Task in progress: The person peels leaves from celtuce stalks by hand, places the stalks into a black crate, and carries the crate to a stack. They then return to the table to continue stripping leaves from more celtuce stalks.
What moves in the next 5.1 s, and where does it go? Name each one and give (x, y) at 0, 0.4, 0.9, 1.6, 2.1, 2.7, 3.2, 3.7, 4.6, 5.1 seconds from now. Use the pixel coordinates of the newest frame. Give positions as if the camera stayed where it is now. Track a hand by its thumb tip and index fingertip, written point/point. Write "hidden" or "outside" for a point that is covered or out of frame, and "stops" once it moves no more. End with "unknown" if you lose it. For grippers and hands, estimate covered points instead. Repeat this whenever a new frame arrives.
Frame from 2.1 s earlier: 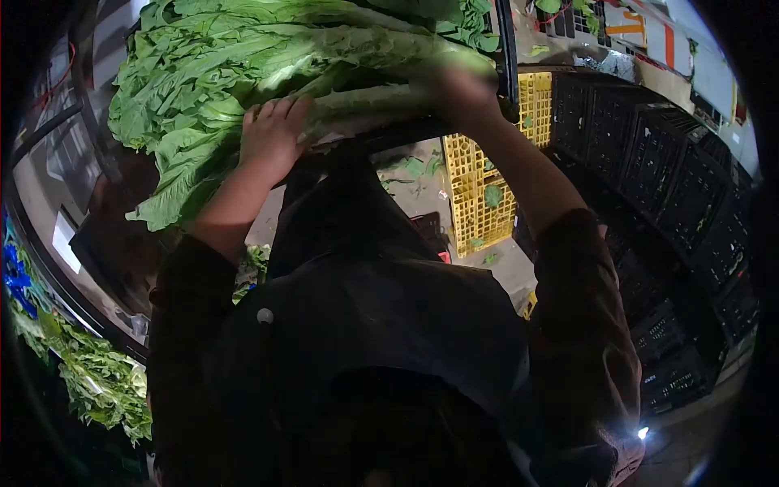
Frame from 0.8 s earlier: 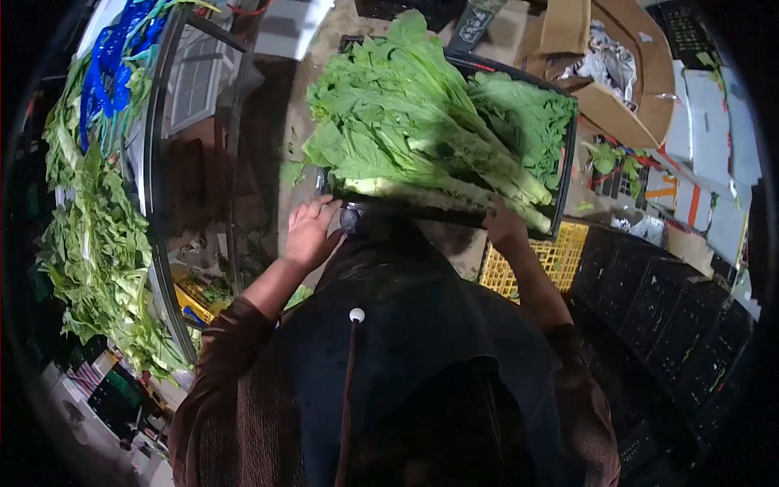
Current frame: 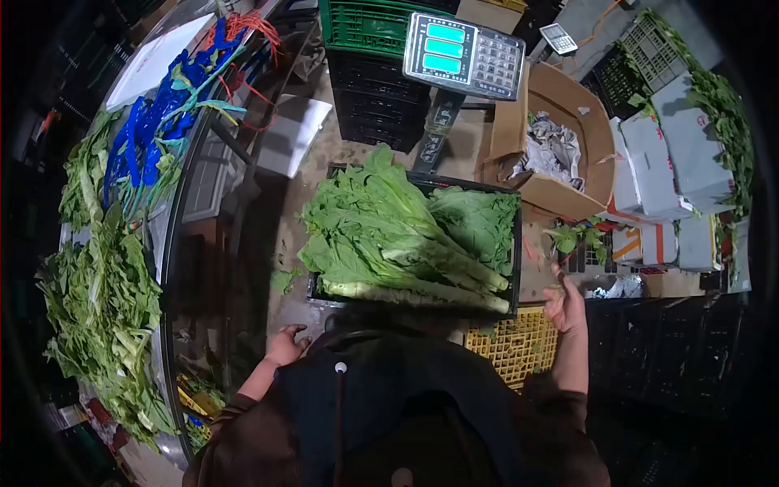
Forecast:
left hand: (309, 340)/(304, 328) (316, 336)/(312, 324) (322, 277)/(308, 246) (364, 216)/(355, 196) (362, 223)/(352, 201) (362, 221)/(356, 192) (371, 218)/(371, 197) (328, 247)/(311, 225) (319, 234)/(320, 237) (332, 246)/(319, 241)
right hand: (547, 290)/(538, 294) (538, 314)/(542, 313) (429, 236)/(439, 213) (396, 213)/(403, 201) (358, 199)/(367, 179) (386, 206)/(396, 188) (456, 244)/(467, 237) (516, 259)/(521, 264) (334, 254)/(335, 227) (339, 257)/(339, 228)

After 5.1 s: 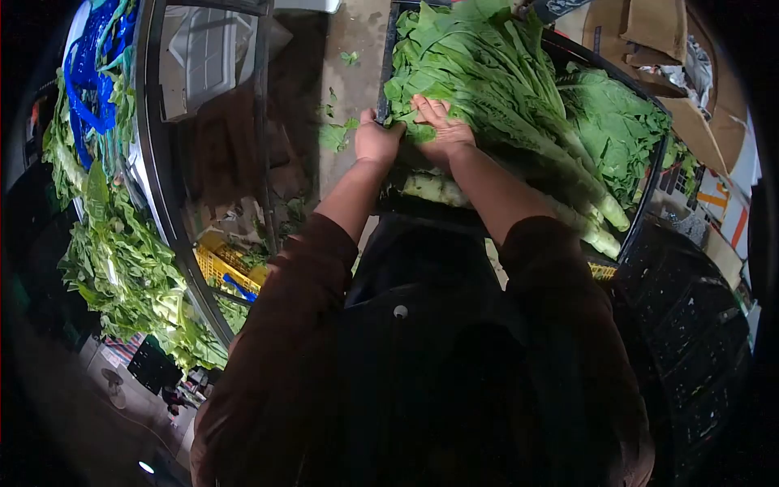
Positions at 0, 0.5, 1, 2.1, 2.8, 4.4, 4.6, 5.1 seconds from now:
black crate full of celtuce and leafy greens: (521, 128) (511, 135) (527, 141) (493, 208) (549, 276) (569, 256) (573, 255) (599, 260)
left hand: (404, 124)/(382, 113) (392, 123)/(376, 116) (389, 131)/(385, 118) (343, 106)/(345, 105) (570, 190)/(573, 169) (585, 235)/(587, 226) (585, 250)/(584, 244) (631, 237)/(632, 229)
right hand: (416, 142)/(415, 95) (517, 191)/(522, 164) (647, 194)/(645, 199) (586, 297)/(561, 291) (543, 373)/(530, 357) (519, 298)/(513, 295) (512, 292)/(504, 287) (569, 261)/(562, 254)

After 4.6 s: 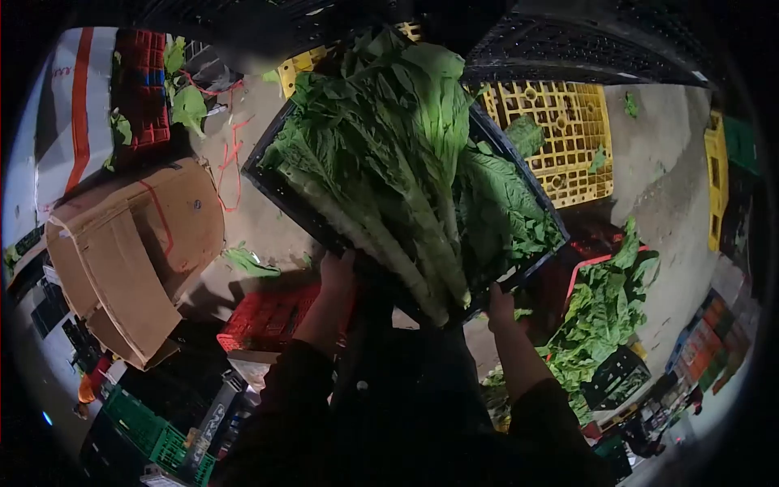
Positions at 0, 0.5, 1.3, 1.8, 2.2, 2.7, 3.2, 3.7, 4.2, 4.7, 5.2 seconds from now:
black crate full of celtuce and leafy greens: (402, 177) (364, 140) (357, 132) (356, 148) (355, 139) (344, 152) stops
left hand: (351, 251)/(349, 244) (274, 153)/(267, 153) (272, 151)/(266, 153) (270, 151)/(264, 154) (273, 163)/(264, 159) (299, 288)/(312, 284) (305, 368)/(316, 361) (335, 433)/(343, 427) (434, 467)/(438, 460) outside/(418, 486) outside
right hand: (490, 284)/(487, 289) (376, 291)/(378, 293) (379, 53)/(413, 33) (401, 82)/(432, 51) (466, 267)/(487, 261) (470, 268)/(472, 267) (499, 319)/(503, 312) (407, 324)/(418, 308) (437, 284)/(440, 272) (372, 367)/(369, 359) (361, 460)/(363, 455)

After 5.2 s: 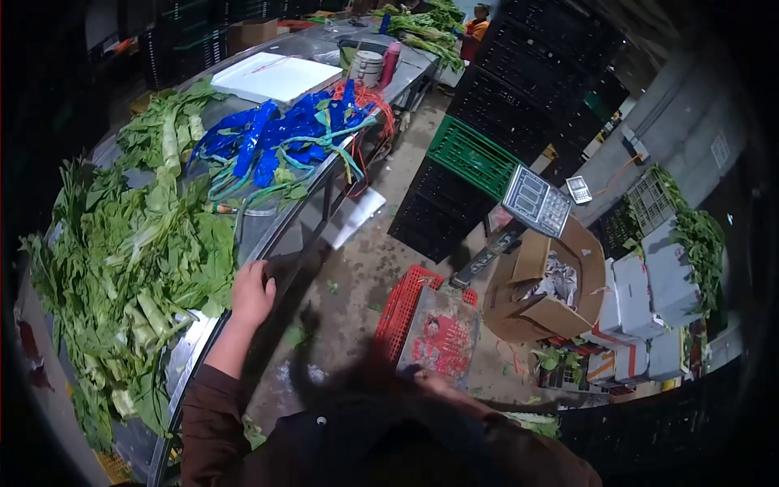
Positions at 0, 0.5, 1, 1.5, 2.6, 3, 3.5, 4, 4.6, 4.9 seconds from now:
left hand: (273, 284)/(268, 266) (228, 370)/(225, 363) outside outside unknown
right hand: (415, 380)/(413, 382) (349, 323)/(346, 323) (223, 395)/(216, 389) outside outside outside outside unknown

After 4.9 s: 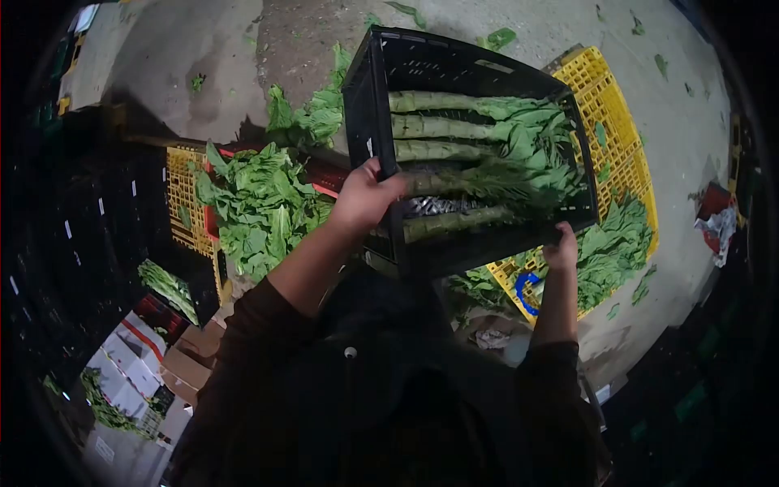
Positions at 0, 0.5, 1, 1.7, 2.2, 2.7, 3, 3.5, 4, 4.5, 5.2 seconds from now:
black crate with five celtuce stalks: (469, 156) (317, 225) (160, 305) (179, 371) (195, 389) (216, 425) (227, 434) (223, 411) (235, 402) (240, 426) hidden
left hand: (403, 180)/(398, 179) (222, 317)/(224, 318) (140, 357)/(143, 358) (195, 427)/(196, 426) (214, 440)/(214, 440) (243, 454)/(243, 454) (256, 461)/(257, 461) (252, 439)/(253, 438) (273, 422)/(274, 421) (263, 441)/(268, 440) outside
right hand: (559, 221)/(559, 226) (497, 270)/(494, 269) (225, 300)/(231, 304) (197, 326)/(205, 328) (203, 334)/(210, 335) (195, 384)/(196, 384) (200, 397)/(200, 397) (200, 386)/(201, 383) (218, 376)/(216, 374) (226, 397)/(227, 390) outside

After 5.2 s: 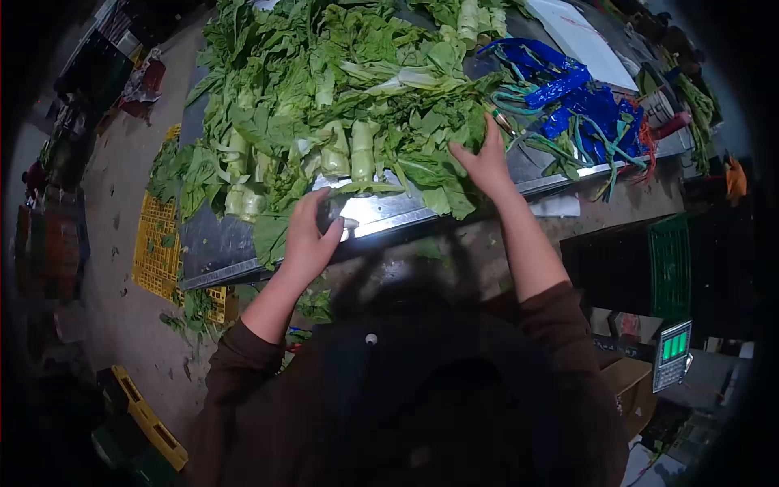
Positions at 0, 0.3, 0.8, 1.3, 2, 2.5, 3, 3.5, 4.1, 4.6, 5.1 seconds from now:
bunch of loose celtuce leaves: (408, 91) (403, 79) (407, 64) (391, 53) outside (116, 273) outside (272, 389) (272, 389) (272, 389) hidden
thick leafy celtuce stalk: (332, 131) (332, 131) (332, 131) (332, 131) (332, 131) (332, 131) (332, 131) (332, 131) (332, 131) (328, 99) (305, 86)
left hand: (339, 221)/(328, 191) (375, 142)/(347, 96) (419, 116)/(400, 90) (392, 79)/(358, 71) (480, 46)/(438, 19) (179, 281)/(146, 286) (231, 461)/(226, 475) (276, 428)/(285, 430) (234, 255)/(225, 242) (347, 132)/(314, 112) (311, 100)/(315, 105)
right hand: (452, 148)/(488, 117) (414, 96)/(457, 82) (396, 90)/(428, 62) (407, 79)/(435, 69) (490, 9)/outside (150, 224)/(144, 225) outside/(213, 477) (254, 407)/(245, 405) (284, 190)/(269, 169) (339, 87)/(331, 72) (358, 41)/(363, 32)

